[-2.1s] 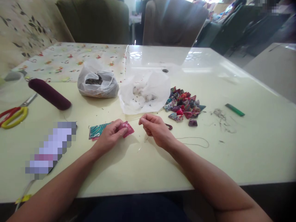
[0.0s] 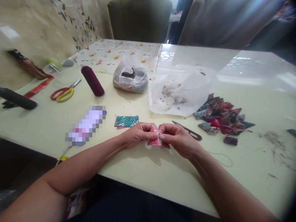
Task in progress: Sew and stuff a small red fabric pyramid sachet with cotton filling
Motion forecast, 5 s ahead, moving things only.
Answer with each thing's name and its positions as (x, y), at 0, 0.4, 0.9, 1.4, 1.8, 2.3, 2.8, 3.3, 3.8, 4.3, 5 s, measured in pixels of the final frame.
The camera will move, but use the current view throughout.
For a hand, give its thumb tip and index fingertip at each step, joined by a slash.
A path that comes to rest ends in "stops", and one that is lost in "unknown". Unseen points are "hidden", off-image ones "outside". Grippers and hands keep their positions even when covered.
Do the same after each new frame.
small red patterned fabric pouch: (155, 138) (157, 132) (159, 134) (159, 137) (158, 138) (158, 136) (158, 136) (155, 130) (154, 130) (157, 130) (158, 129)
left hand: (161, 135)/(153, 137) (159, 134)/(155, 135) (161, 137)/(157, 140) (162, 137)/(159, 137) (158, 141)/(161, 140) (160, 138)/(162, 139) (163, 136)/(158, 135) (159, 129)/(152, 128) (157, 131)/(150, 130) (158, 128)/(154, 128) (160, 129)/(154, 128)
right hand: (156, 137)/(161, 137) (158, 134)/(159, 134) (159, 134)/(163, 135) (160, 133)/(164, 135) (161, 136)/(163, 136) (160, 135)/(163, 137) (159, 133)/(162, 138) (154, 133)/(158, 135) (155, 136)/(156, 138) (155, 133)/(159, 136) (156, 135)/(159, 131)

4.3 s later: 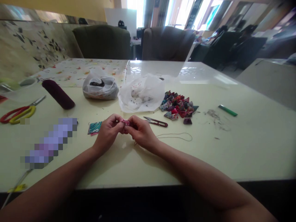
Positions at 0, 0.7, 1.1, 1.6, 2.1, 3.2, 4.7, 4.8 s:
left hand: (126, 122)/(124, 124) (127, 122)/(123, 124) (131, 125)/(129, 124) (128, 123)/(122, 123) (125, 122)/(118, 124) (124, 121)/(118, 120) (131, 124)/(131, 123) (131, 124)/(131, 123)
right hand: (124, 127)/(128, 129) (123, 127)/(127, 125) (128, 120)/(130, 122) (125, 123)/(131, 124) (127, 128)/(129, 132) (127, 124)/(130, 129) (131, 115)/(135, 122) (132, 115)/(136, 122)

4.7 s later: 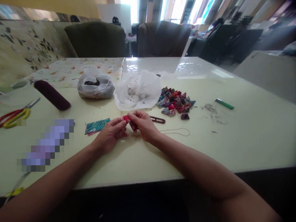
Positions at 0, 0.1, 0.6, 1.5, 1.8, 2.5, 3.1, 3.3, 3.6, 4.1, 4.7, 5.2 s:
left hand: (128, 122)/(128, 121) (127, 121)/(127, 121) (128, 122)/(128, 121) (125, 121)/(127, 121) (125, 120)/(124, 121) (123, 119)/(123, 121) (123, 119)/(120, 121) (124, 120)/(120, 122) (124, 120)/(121, 122) (125, 121)/(120, 124) (124, 120)/(121, 122) (125, 122)/(120, 118)
right hand: (127, 113)/(132, 120) (127, 113)/(132, 120) (128, 113)/(134, 121) (127, 117)/(130, 122) (126, 118)/(131, 123) (126, 119)/(128, 122) (123, 121)/(126, 124) (123, 122)/(126, 125) (124, 123)/(127, 125) (123, 124)/(128, 127) (127, 122)/(129, 127) (129, 123)/(132, 127)

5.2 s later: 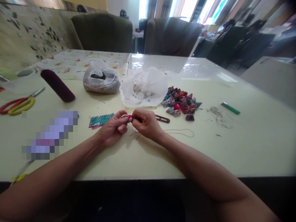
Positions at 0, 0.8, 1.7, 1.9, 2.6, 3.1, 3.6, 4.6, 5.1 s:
small red patterned fabric pouch: (129, 118) (126, 117) (126, 119) (127, 118) (130, 114) (128, 115) (130, 112) (132, 112) (133, 111)
left hand: (131, 118)/(126, 114) (127, 115)/(124, 115) (126, 115)/(125, 118) (125, 112)/(124, 116) (126, 117)/(126, 117) stops
right hand: (134, 119)/(137, 123) (131, 118)/(133, 123) (130, 119)/(133, 123) (131, 117)/(134, 119) (134, 113)/(136, 115) (132, 115)/(135, 117) (128, 114)/(130, 118) (131, 112)/(130, 118) (132, 111)/(132, 118)

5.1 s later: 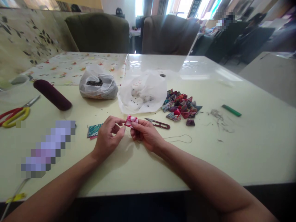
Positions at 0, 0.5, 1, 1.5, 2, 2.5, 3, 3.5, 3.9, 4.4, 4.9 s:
small red patterned fabric pouch: (131, 121) (129, 124) (127, 130) (127, 130) (133, 123) (124, 123) (126, 131) (126, 131) (128, 126) (128, 129) (106, 117)
sewing needle with long thread: (177, 138) (177, 138) (177, 138) (177, 138) (177, 138) (177, 138) (163, 137) (164, 138) (178, 141) (178, 141) (157, 139)
left hand: (124, 127)/(125, 125) (123, 124)/(123, 117) (124, 127)/(121, 128) (125, 127)/(121, 127) (122, 122)/(121, 120) (123, 123)/(122, 122) (127, 126)/(124, 129) (128, 127)/(125, 130) (128, 127)/(126, 128) (127, 125)/(125, 128) (108, 112)/(106, 115)
right hand: (130, 122)/(131, 128) (128, 125)/(131, 130) (127, 125)/(131, 131) (128, 125)/(132, 130) (134, 117)/(137, 126) (128, 125)/(124, 135) (141, 111)/(145, 117) (133, 120)/(133, 120) (130, 124)/(133, 129) (128, 125)/(132, 129) (134, 123)/(136, 127)

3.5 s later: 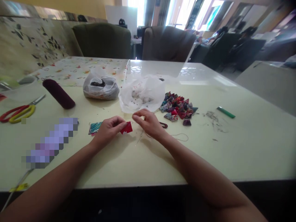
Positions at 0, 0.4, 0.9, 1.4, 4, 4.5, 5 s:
small red patterned fabric pouch: (127, 128) (129, 122) (128, 125) (108, 113) (73, 155) (132, 125) (131, 128)
sewing needle with long thread: (162, 136) (175, 137) (175, 137) (155, 135) hidden (137, 177) (135, 173)
left hand: (128, 123)/(125, 127) (128, 123)/(126, 124) (127, 121)/(126, 124) (110, 109)/(109, 112) (73, 148)/(72, 148) (133, 123)/(131, 122) (132, 125)/(131, 127)
right hand: (133, 117)/(133, 118) (130, 120)/(133, 126) (128, 121)/(132, 126) (134, 120)/(136, 124) unknown

